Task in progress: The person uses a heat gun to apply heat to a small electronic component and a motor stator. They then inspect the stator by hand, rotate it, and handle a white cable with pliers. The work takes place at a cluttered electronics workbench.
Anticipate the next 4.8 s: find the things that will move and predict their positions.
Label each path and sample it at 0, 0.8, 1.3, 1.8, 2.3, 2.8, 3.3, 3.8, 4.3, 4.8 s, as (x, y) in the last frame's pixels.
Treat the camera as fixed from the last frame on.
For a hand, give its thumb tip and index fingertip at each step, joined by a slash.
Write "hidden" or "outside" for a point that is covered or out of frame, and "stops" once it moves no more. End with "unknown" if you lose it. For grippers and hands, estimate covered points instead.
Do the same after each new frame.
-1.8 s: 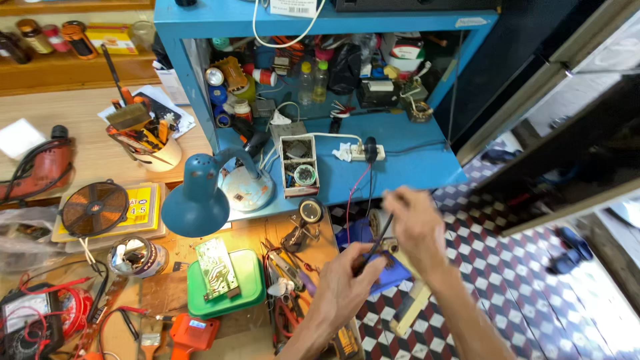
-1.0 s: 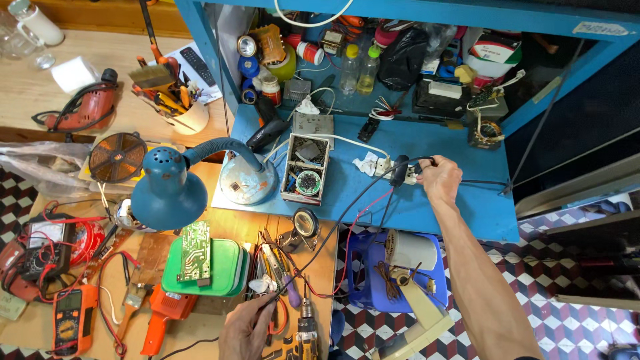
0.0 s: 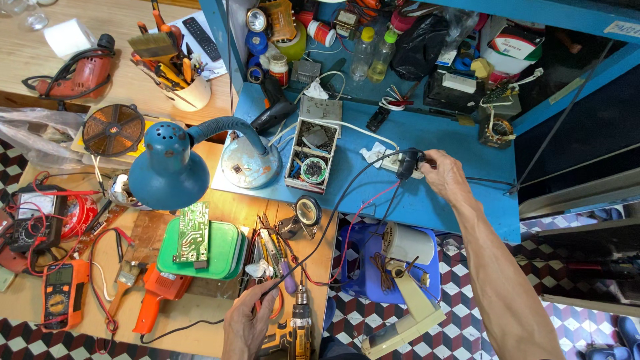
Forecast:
orange soldering gun: (164, 285) (164, 285) (164, 285) (164, 285) (164, 285) (164, 285) (150, 284) (98, 303) outside outside
black plug with power cord: (425, 160) (422, 161) (420, 164) (418, 162) (411, 163) (404, 164) (397, 165) stops
left hand: (274, 293)/(273, 283) (271, 296)/(269, 286) (270, 298)/(269, 289) (268, 303)/(267, 292) (273, 313)/(270, 300) (155, 312)/(134, 305) (149, 314)/(148, 321) (77, 350)/(86, 321) outside (113, 329)/(156, 311)
right hand: (423, 164)/(423, 155) (418, 167)/(419, 161) (419, 169)/(420, 164) (421, 167)/(422, 163) (380, 179)/(385, 171) (420, 270)/(432, 258) (232, 356)/(244, 340) outside/(105, 322) outside/(183, 353) outside/(157, 348)

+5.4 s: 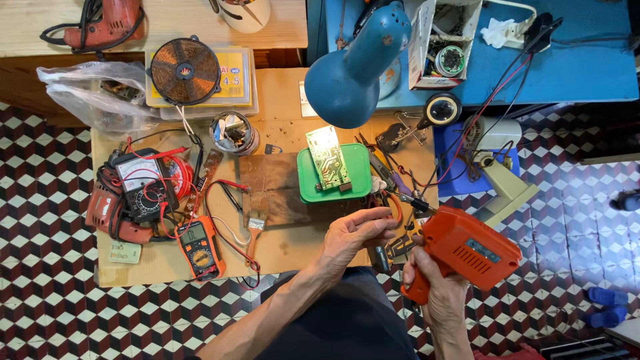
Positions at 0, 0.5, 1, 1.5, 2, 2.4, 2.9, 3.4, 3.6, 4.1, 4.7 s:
orange soldering gun: (465, 250) (467, 237) (474, 225) (536, 83) (514, 45) (494, 42) (529, 69) (516, 82) (513, 87) (514, 94) (520, 98)
left hand: (379, 221)/(386, 211) (386, 208)/(393, 201) (388, 200)/(393, 194) (381, 186)/(387, 182) (380, 177)/(386, 175) (394, 163)/(399, 162) (391, 163)/(396, 164) (392, 167)/(398, 167) (393, 166)/(399, 167) (391, 169)/(395, 169) (388, 170)/(394, 170)
right hand: (418, 252)/(421, 237) (431, 245)/(422, 234) (432, 231)/(430, 220) (494, 88)/(493, 90) (480, 59)/(481, 69) (465, 62)/(473, 70) (487, 79)/(487, 81) (477, 90)/(477, 92) (475, 92)/(476, 92) (477, 97)/(477, 100) (480, 100)/(478, 102)

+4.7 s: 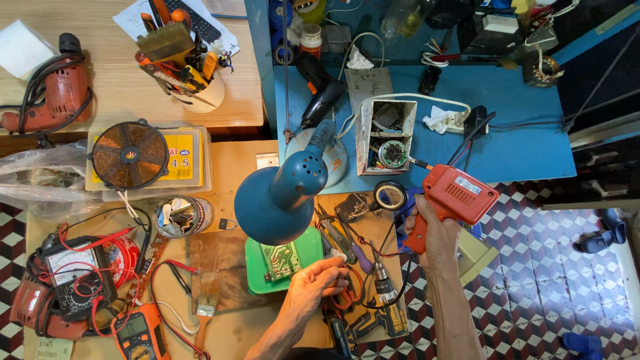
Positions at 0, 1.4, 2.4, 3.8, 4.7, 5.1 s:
orange soldering gun: (456, 196) (448, 195) (387, 309) outside outside outside
left hand: (334, 267)/(342, 262) (334, 269)/(342, 263) (323, 291)/(336, 277) (230, 333)/(256, 315) (233, 313)/(251, 330) (234, 314)/(259, 333)
right hand: (418, 199)/(419, 198) (413, 201)/(415, 198) (377, 301)/(384, 285) (298, 356)/(283, 332) (284, 355)/(275, 337) (287, 355)/(279, 339)

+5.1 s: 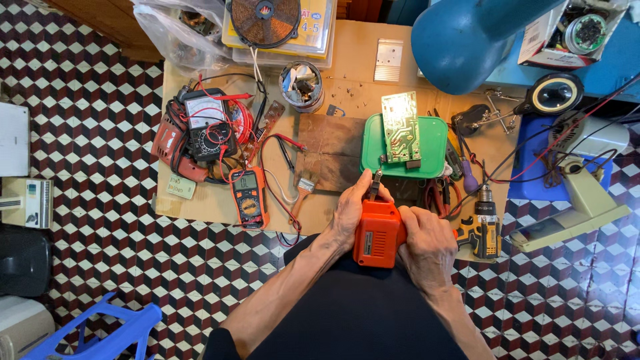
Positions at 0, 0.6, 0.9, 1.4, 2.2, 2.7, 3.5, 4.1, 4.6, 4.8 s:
orange soldering gun: (377, 233) (385, 242) (386, 247) (388, 249) (386, 246) (427, 225) (457, 200) stops
left hand: (367, 172)/(386, 196) (378, 178)/(397, 174) (382, 168)/(395, 173) (384, 167)/(395, 170) (382, 166)/(391, 169) (364, 167)/(369, 170) (376, 170)/(378, 168) (373, 172)/(376, 169) (369, 178)/(372, 177) (367, 180)/(370, 177)
right hand: (403, 228)/(403, 209) (396, 235)/(405, 217) (395, 239)/(405, 220) (393, 241)/(403, 222) (391, 240)/(402, 219) (400, 230)/(401, 211) (432, 217)/(420, 217) (431, 217)/(420, 217) (428, 222)/(418, 218) (425, 223)/(418, 218)

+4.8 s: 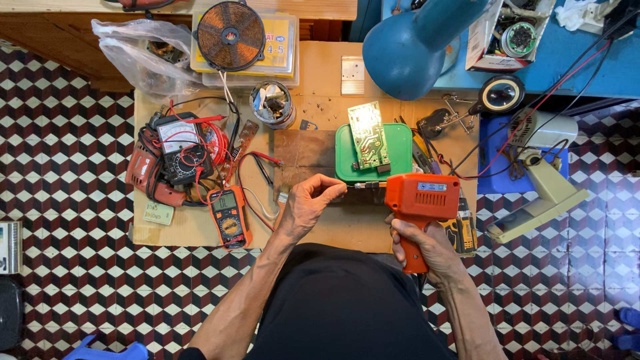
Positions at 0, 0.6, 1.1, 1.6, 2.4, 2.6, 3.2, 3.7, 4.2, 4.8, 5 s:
orange soldering gun: (421, 199) (419, 198) (417, 198) (417, 198) (419, 198) (422, 198) (458, 202) (503, 181) (448, 203) (435, 209) (438, 210)
black plug with power cord: hidden hidden hidden hidden outside outside outside outside outside (637, 3) outside
left hand: (339, 188)/(343, 186) (339, 187)/(340, 186) (338, 188)/(339, 186) (340, 187)/(344, 182) (338, 188)/(340, 186) (339, 187)/(341, 185) (372, 201)/(382, 193) (490, 196)/(472, 173) (460, 213)/(436, 197) (451, 217)/(423, 204) (454, 218)/(426, 203)
right hand: (396, 224)/(391, 220) (396, 222)/(391, 221) (395, 223)/(390, 220) (395, 220)/(387, 217) (398, 221)/(391, 220) (401, 222)/(397, 220) (440, 232)/(435, 209) (568, 213)/(536, 208) outside outside outside

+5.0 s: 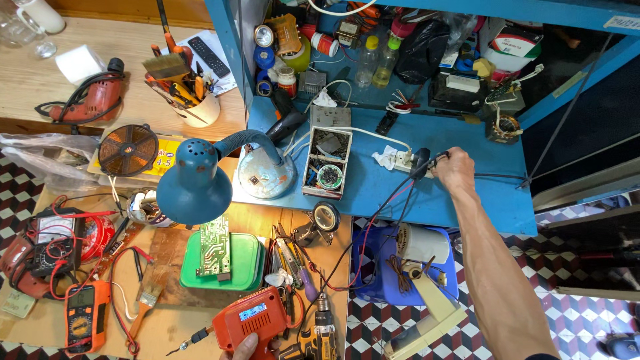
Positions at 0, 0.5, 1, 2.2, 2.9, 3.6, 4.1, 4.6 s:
orange soldering gun: (251, 320) (260, 318) (263, 316) (266, 309) (209, 288) (173, 328) (184, 329) (184, 329)
black plug with power cord: (440, 158) (432, 158) (418, 158) (415, 162) (340, 294) (289, 304) hidden hidden
black power adapter: (420, 163) (420, 163) (420, 163) (420, 163) (420, 163) (420, 163) (420, 163) (404, 163)
white power strip: (411, 164) (411, 164) (411, 164) (411, 164) (411, 164) (411, 164) (411, 164) (389, 166)
left hand: (254, 330)/(250, 312) (262, 329)/(259, 313) (266, 329)/(263, 314) (270, 320)/(275, 306) (210, 294)/(210, 286) (171, 332)/(179, 325) (235, 319)/(233, 318) (394, 174)/(390, 150)
right hand: (441, 154)/(444, 156) (431, 152)/(437, 156) (414, 160)/(426, 165) (415, 166)/(424, 171) (343, 285)/(338, 290) (271, 316)/(279, 314) (399, 220)/(404, 220) (404, 162)/(413, 153)

